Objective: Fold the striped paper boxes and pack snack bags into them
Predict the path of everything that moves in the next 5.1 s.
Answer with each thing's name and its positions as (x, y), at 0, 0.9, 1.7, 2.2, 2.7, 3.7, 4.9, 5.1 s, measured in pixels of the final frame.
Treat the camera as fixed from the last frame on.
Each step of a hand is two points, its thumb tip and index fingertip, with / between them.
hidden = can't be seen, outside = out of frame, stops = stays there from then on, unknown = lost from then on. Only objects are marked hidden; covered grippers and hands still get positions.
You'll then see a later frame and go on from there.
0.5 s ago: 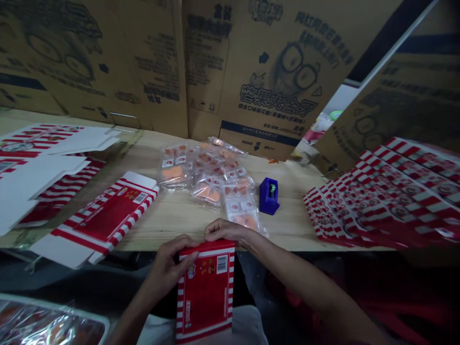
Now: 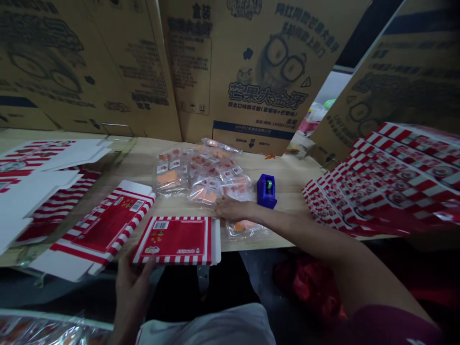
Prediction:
red striped paper box: (178, 241) (170, 242) (177, 239) (179, 239) (186, 237) (209, 292) (196, 293) (198, 291)
clear snack bag: (242, 215) (253, 226) (246, 245) (238, 227) (221, 225) (213, 230) hidden hidden
left hand: (153, 253)/(137, 242) (190, 260)/(196, 219) (199, 251)/(201, 217) (199, 258)/(204, 217) (192, 259)/(198, 220) (203, 267)/(201, 242) (193, 264)/(196, 247) (192, 261)/(195, 245)
right hand: (226, 219)/(225, 221) (252, 197)/(239, 191) (239, 215)/(225, 210) (219, 221)/(211, 217) (230, 239)/(230, 223) (228, 244)/(226, 227) (212, 246)/(207, 233) (226, 244)/(233, 233)

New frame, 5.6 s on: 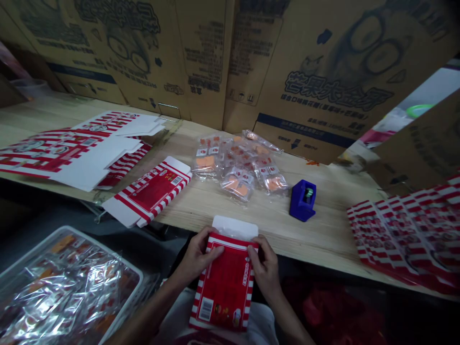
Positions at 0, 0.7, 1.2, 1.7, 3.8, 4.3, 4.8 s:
left hand: (221, 246)/(219, 236) (215, 243)/(218, 239) (215, 238)/(214, 241) (217, 232)/(214, 238) (227, 237)/(224, 238) (224, 236)/(220, 235) (229, 239)/(227, 239)
right hand: (251, 247)/(249, 246) (244, 246)/(242, 249) (237, 239)/(238, 241) (238, 234)/(241, 240) (310, 204)/(307, 209) unknown

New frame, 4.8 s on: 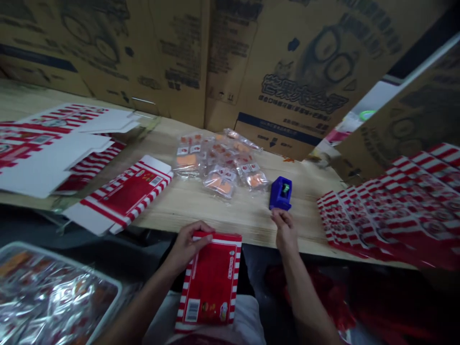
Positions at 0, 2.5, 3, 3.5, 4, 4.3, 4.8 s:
red striped paper box: (211, 282) outside hidden hidden hidden hidden hidden
red striped paper box: (124, 195) (124, 195) (128, 192) (128, 194) (160, 188) (201, 226) (217, 234)

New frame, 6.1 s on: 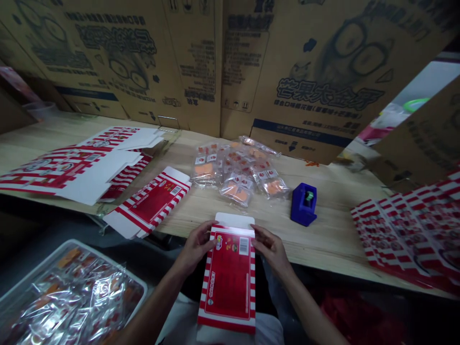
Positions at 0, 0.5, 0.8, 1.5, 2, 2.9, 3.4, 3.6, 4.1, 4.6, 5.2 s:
red striped paper box: (229, 276) (227, 281) (224, 288) (224, 287) (230, 273) (226, 264) (195, 283) (194, 286) (201, 281) (210, 236) (216, 233)
clear snack bag: (236, 189) (236, 189) (236, 189) (236, 189) (236, 189) (236, 189) (236, 189) (236, 189) (236, 189) (236, 189) (228, 184)
left hand: (219, 240)/(219, 223) (216, 230)/(216, 223) (215, 236)/(216, 236) (217, 238)/(216, 241) (217, 238)/(216, 237) (216, 222)/(214, 219) (230, 239)/(230, 239) (228, 242)/(228, 241) (226, 254)/(229, 254) (177, 226)/(172, 223) (185, 229)/(183, 224)
right hand: (253, 240)/(251, 227) (248, 237)/(246, 228) (242, 241)/(242, 240) (245, 242)/(246, 245) (315, 211)/(317, 211) unknown

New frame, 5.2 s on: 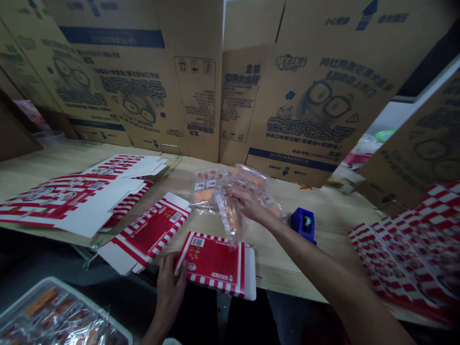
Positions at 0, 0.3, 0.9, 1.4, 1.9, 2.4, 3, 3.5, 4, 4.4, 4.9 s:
red striped paper box: (217, 264) (225, 267) (220, 263) (218, 260) (218, 261) (219, 263) (238, 298) (236, 329) (234, 332) (231, 341) (229, 337)
clear snack bag: (229, 211) (223, 192) (281, 250) (280, 286) (273, 271) (253, 257) hidden hidden hidden hidden hidden
left hand: (185, 260)/(183, 254) (206, 275)/(200, 245) (218, 298)/(233, 247) (224, 285)/(234, 245) (222, 292)/(231, 245) (223, 289)/(233, 248) (228, 278)/(216, 246) (229, 295)/(226, 266) (224, 273)/(216, 275) (220, 277)/(219, 284) (217, 272)/(215, 278)
right hand: (234, 198)/(231, 201) (248, 182)/(249, 186) (287, 222)/(281, 217) (266, 254)/(255, 250) (301, 260)/(297, 252) (251, 270)/(247, 275) (264, 275)/(271, 268) (256, 285)/(258, 273) (254, 276)/(257, 270) (251, 279)/(246, 284) (241, 274)/(244, 278)

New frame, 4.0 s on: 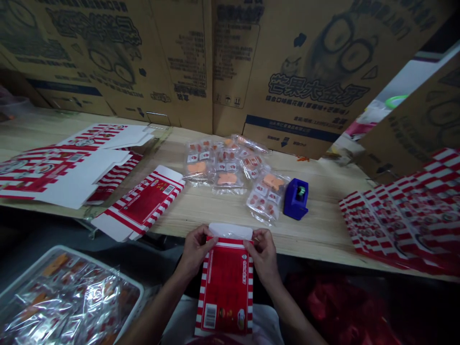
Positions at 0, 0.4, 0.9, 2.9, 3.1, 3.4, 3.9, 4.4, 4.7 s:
left hand: (218, 238)/(210, 240) (213, 241)/(213, 247) (210, 237)/(209, 242) (219, 239)/(217, 244) (222, 239)/(221, 244) (225, 241)/(223, 246) (227, 241)/(226, 247) (229, 247)/(229, 253) (230, 253)/(227, 247)
right hand: (246, 240)/(250, 235) (243, 242)/(239, 246) (234, 238)/(237, 242) unknown

